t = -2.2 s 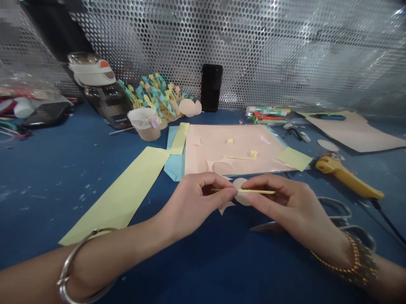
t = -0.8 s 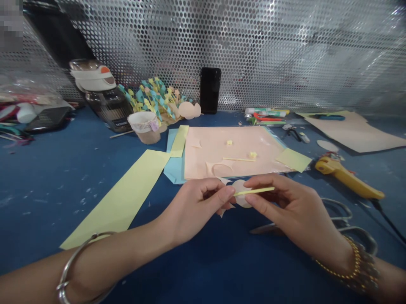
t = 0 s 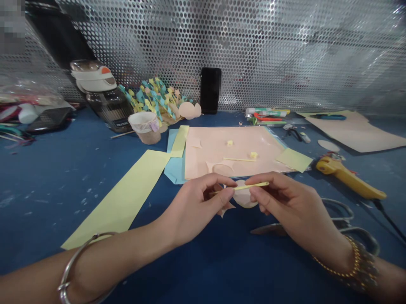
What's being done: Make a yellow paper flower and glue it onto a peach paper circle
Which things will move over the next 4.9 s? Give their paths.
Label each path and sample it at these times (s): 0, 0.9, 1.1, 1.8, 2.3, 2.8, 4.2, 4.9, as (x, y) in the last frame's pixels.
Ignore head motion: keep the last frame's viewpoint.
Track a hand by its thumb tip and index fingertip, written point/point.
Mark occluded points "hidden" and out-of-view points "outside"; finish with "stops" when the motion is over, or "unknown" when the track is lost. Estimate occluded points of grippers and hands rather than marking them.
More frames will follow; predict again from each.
thin rolled yellow paper stick: (241, 187) (242, 193) (242, 193) (239, 184) (221, 167) (223, 167) (258, 217) (232, 188)
small yellow paper square: (294, 160) (294, 160) (294, 160) (294, 160) (294, 160) (294, 160) (291, 160) (272, 142)
left hand: (234, 191)/(237, 190) (237, 195)/(238, 199) (237, 196)/(237, 203) (234, 192)/(234, 196) (227, 168)/(226, 167) (228, 169)/(229, 169) (242, 224)/(262, 215) (230, 197)/(233, 180)
right hand: (249, 190)/(245, 186) (247, 191)/(244, 196) (246, 192)/(245, 201) (258, 179)/(248, 186) (241, 186)/(236, 186) (234, 184)/(234, 184) (292, 163)/(289, 153) (272, 187)/(260, 173)

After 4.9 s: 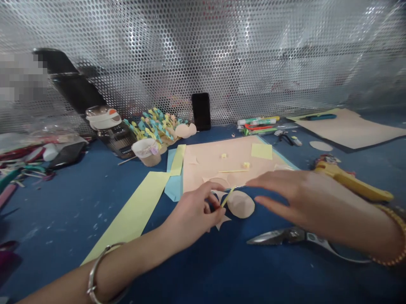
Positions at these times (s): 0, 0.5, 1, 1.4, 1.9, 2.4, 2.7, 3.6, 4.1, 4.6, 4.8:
thin rolled yellow paper stick: (226, 200) (217, 206) (209, 208) (208, 212) (208, 214) (209, 213) (208, 212) (207, 212) (204, 206) (202, 207) (198, 202)
peach paper circle: (240, 204) (242, 199) (243, 193) (246, 197) (225, 205) stops
left hand: (224, 209)/(227, 192) (222, 205)/(220, 192) (215, 208)/(212, 195) (215, 211)/(210, 199) (214, 214)/(210, 200) (215, 212)/(210, 200) (216, 212)/(210, 199) (213, 211)/(210, 199) (208, 203)/(206, 193) (204, 204)/(204, 191) (201, 199)/(199, 187)

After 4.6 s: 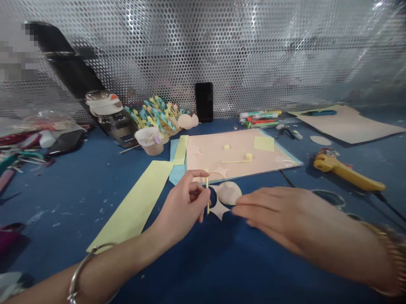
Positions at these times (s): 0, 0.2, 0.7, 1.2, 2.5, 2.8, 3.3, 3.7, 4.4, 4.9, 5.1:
thin rolled yellow paper stick: (207, 193) (204, 188) (200, 184) (201, 185) (206, 186) stops
peach paper circle: (229, 193) (229, 193) (231, 197) (232, 201) (232, 195) stops
translucent glue stick: hidden hidden hidden hidden hidden hidden hidden (229, 122) (228, 114) (224, 124) (223, 128)
left hand: (209, 189)/(209, 178) (206, 185)/(204, 174) (201, 178)/(199, 170) (202, 180)/(200, 170) (206, 179)/(206, 171) (206, 181)/(207, 172) (206, 182)/(208, 171) (207, 182)/(209, 171) (207, 183)/(209, 172) stops

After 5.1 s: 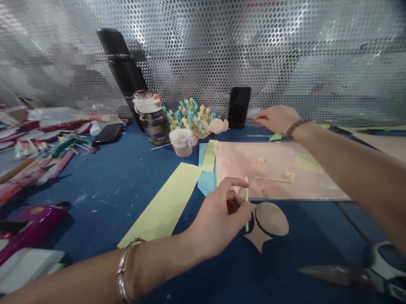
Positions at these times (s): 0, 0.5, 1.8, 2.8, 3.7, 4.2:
translucent glue stick: (261, 136) (261, 136) (261, 136) (259, 124) (256, 139) (226, 102)
left hand: (249, 203)/(250, 189) (256, 210)/(253, 193) (251, 200)/(248, 188) (243, 194)/(242, 183) (244, 196)/(244, 184) (246, 197)/(246, 186)
right hand: (256, 124)/(257, 120) (262, 135)/(262, 131) (268, 220)/(254, 212) (259, 125)/(260, 121) (254, 134)/(253, 132) (237, 117)/(235, 118)

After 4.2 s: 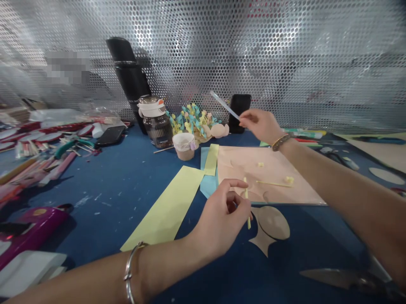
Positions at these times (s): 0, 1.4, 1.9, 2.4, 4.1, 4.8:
thin rolled yellow paper stick: (247, 203) (244, 218) (289, 150) stops
translucent glue stick: (228, 108) (160, 178) (160, 178) (160, 178) hidden (230, 139)
left hand: (249, 200)/(248, 189) (257, 208)/(248, 208) (222, 156)/(218, 151) (225, 154)/(222, 150) (224, 153)/(220, 148) (215, 144)/(217, 148)
right hand: (238, 123)/(236, 123) (305, 252)/(280, 227) (314, 256)/(282, 234) (314, 257)/(282, 236) (309, 258)/(288, 242) (309, 257)/(286, 239)

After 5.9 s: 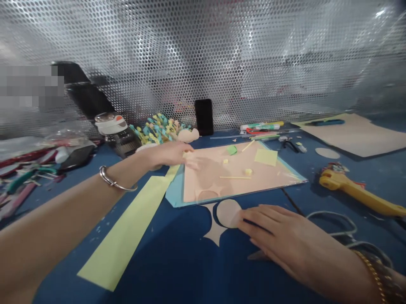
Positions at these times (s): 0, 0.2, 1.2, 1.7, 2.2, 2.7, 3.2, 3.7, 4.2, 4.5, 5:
short yellow paper strip: (175, 168) (178, 163) (226, 266) (219, 258) (221, 258) (220, 259) (216, 259) (212, 258) (213, 269) (208, 264) (206, 264)
left hand: (186, 155)/(192, 152) (179, 166)/(187, 165) (217, 278)/(221, 265) (203, 280)/(207, 254) (201, 276)/(209, 262) (202, 276)/(210, 262) (202, 277)/(208, 266) (197, 268)/(200, 275) (196, 283)/(199, 287) (188, 273)/(187, 283) (180, 265)/(170, 280)
right hand: (254, 242)/(236, 229) (253, 242)/(235, 230) (255, 282)/(245, 269) (264, 266)/(252, 253) (273, 260)/(262, 246) (258, 264)/(246, 254) (243, 267)/(237, 264) (238, 271)/(228, 268) (240, 291)/(227, 279) (230, 269)/(236, 279) (236, 256)/(247, 271)

